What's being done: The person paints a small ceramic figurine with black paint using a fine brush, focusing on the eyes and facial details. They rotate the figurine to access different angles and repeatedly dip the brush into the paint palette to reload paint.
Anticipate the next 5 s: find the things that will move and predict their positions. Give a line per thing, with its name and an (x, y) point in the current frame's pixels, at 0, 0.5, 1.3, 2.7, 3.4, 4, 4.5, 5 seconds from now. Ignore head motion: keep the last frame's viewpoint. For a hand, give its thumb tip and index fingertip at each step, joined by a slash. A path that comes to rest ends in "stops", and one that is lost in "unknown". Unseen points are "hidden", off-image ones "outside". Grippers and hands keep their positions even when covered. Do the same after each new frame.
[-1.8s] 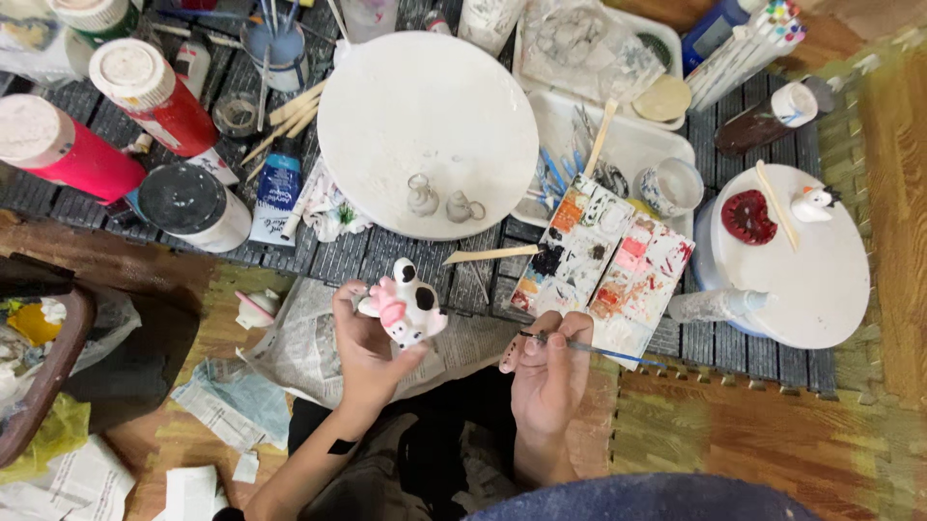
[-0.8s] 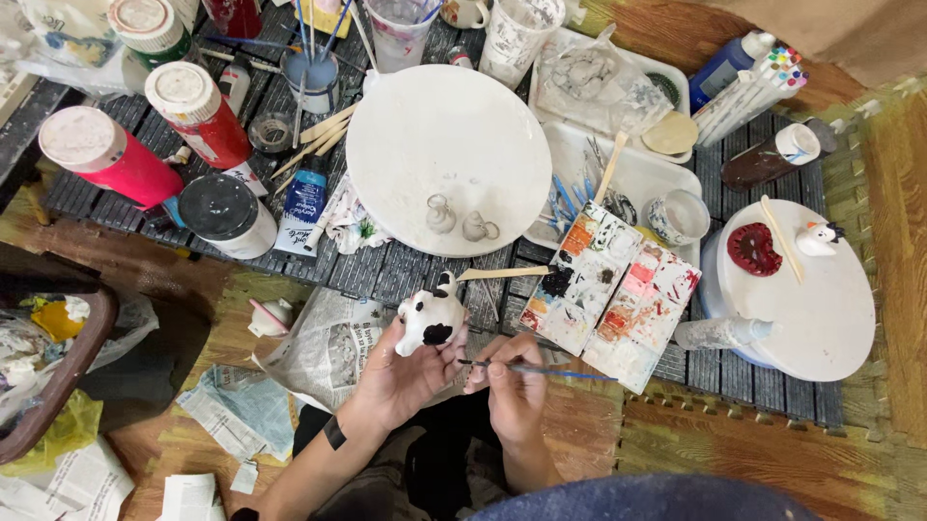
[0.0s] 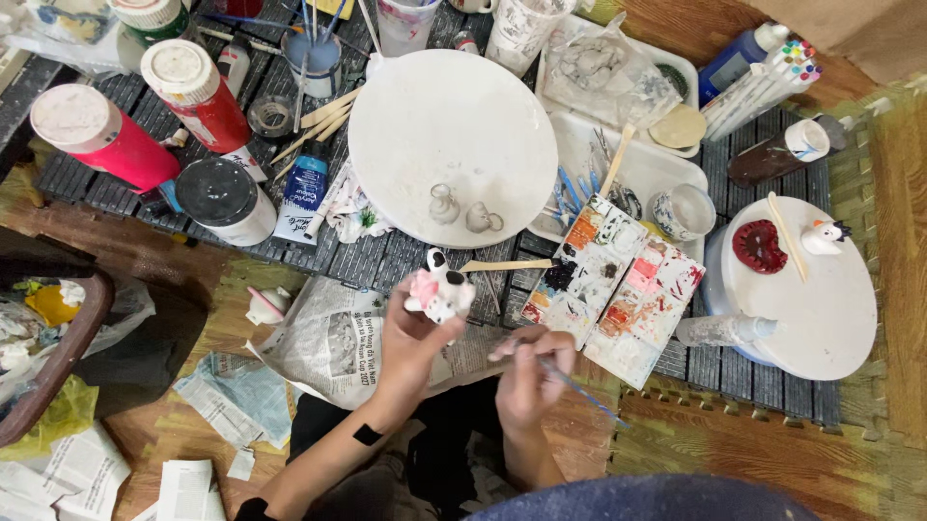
black-and-white ceramic cow figurine: (440, 289) (447, 306) (452, 317) (445, 279) (438, 210) (455, 248) (461, 246) (462, 244)
fine blue-handled paintbrush: (571, 384) (570, 387) (600, 398) (623, 369) (537, 358) (498, 341) (493, 337) (508, 328)
left hand: (460, 322)/(430, 276) (471, 342)/(413, 277) (476, 345)/(421, 293) (456, 323)/(410, 230) (418, 192)/(448, 206) (418, 237)/(480, 260) (426, 246)/(476, 250) (440, 251)/(460, 242)
right hand: (525, 345)/(535, 346) (524, 342)/(534, 339) (589, 368)/(558, 341) (591, 336)/(590, 337) (522, 298)/(518, 288) (458, 290)/(514, 274) (440, 294)/(506, 264) (454, 293)/(508, 257)

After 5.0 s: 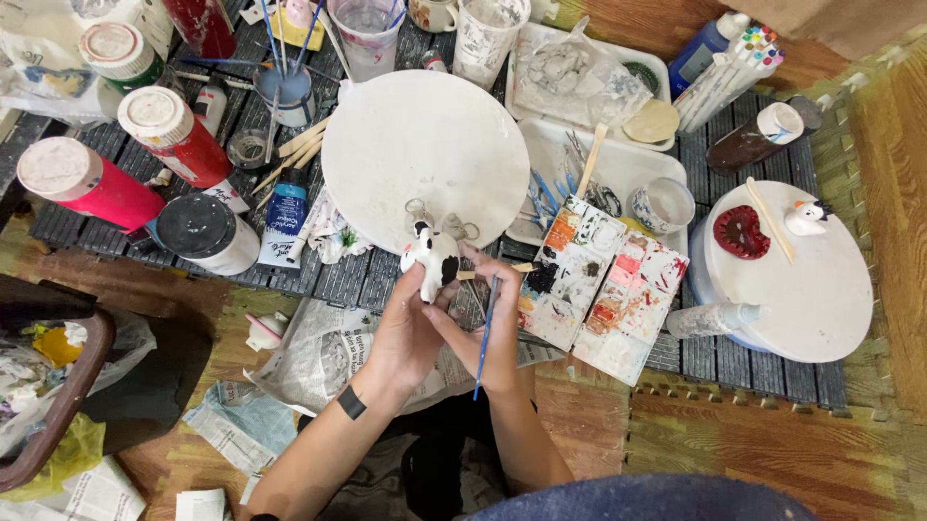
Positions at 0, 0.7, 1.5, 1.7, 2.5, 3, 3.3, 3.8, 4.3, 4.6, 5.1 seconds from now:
black-and-white ceramic cow figurine: (435, 259) (451, 271) (400, 292) (386, 307) (431, 326) (441, 324) (440, 325) (416, 311) (408, 308) (414, 308) (418, 315)
fine blue-handled paintbrush: (485, 337) (490, 335) (560, 331) (582, 343) (582, 353) (594, 374) (592, 387) (655, 320) (614, 303) (613, 313) (554, 363)
left hand: (413, 268)/(436, 256) (433, 265)/(453, 267) (352, 301)/(428, 293) (357, 323)/(418, 310) (376, 330)/(459, 322) (396, 325)/(471, 320) (396, 324)/(471, 321) (368, 313)/(439, 302) (365, 304)/(428, 300) (376, 318)/(425, 297) (385, 334)/(428, 305)
right hand: (430, 308)/(479, 267) (437, 306)/(489, 272) (509, 311)/(547, 276) (551, 307)/(551, 290) (540, 361)/(516, 354) (536, 372)/(517, 358) (529, 380)/(512, 361) (598, 289)/(598, 290) (564, 278)/(570, 283) (576, 288)/(577, 291) (504, 344)/(505, 341)

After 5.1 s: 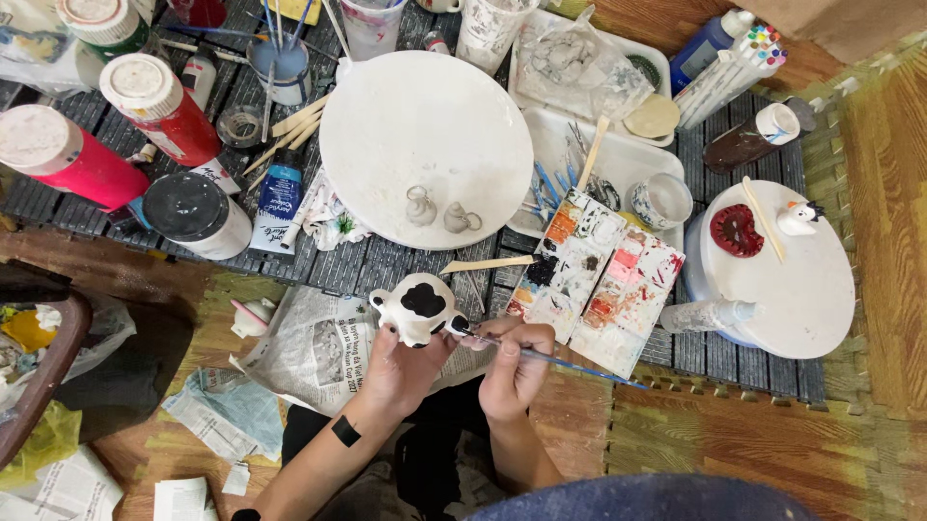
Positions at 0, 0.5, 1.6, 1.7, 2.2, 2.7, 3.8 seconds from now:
black-and-white ceramic cow figurine: (420, 308) (426, 314) (424, 316) (424, 316) (424, 329) stops
left hand: (387, 328)/(429, 298) (394, 337)/(433, 302) (391, 337)/(436, 302) (389, 338)/(438, 301) (398, 357)/(441, 310) (402, 362)/(442, 313) (392, 352)/(441, 302)

